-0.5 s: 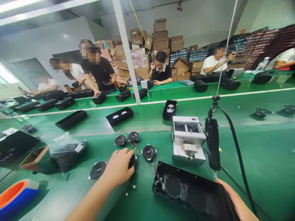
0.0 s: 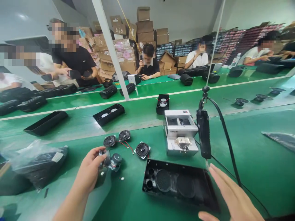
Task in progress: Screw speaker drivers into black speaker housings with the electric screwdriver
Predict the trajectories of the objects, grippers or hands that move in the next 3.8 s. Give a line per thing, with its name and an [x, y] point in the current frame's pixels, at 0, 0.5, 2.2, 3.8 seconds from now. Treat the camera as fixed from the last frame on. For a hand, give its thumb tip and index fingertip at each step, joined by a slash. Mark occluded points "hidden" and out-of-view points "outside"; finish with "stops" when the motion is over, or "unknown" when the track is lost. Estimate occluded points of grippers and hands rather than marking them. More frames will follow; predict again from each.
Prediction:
round speaker driver with red wire: [105, 160] [115, 181] [133, 161] [169, 182]
round speaker driver with red wire: [115, 162] [138, 194] [166, 178] hidden
left hand: [109, 152]/[106, 147] [112, 171]/[114, 156] [138, 166]/[128, 150] [166, 187]/[168, 180]
right hand: [203, 206]/[213, 171] [140, 215]/[129, 179] [185, 192]/[174, 190] unknown

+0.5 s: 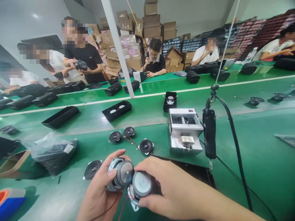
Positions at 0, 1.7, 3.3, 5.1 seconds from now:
round speaker driver with red wire: [119, 173] [136, 155] [170, 178] hidden
round speaker driver with red wire: [141, 186] [167, 173] hidden hidden
left hand: [116, 163]/[118, 151] [140, 161]/[132, 145] [167, 182]/[169, 176] unknown
right hand: [142, 205]/[132, 172] [186, 188]/[175, 185] unknown

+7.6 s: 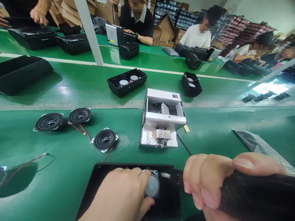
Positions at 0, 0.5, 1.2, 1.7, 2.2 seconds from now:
black electric screwdriver: [249, 195] [241, 197] [230, 200] hidden hidden

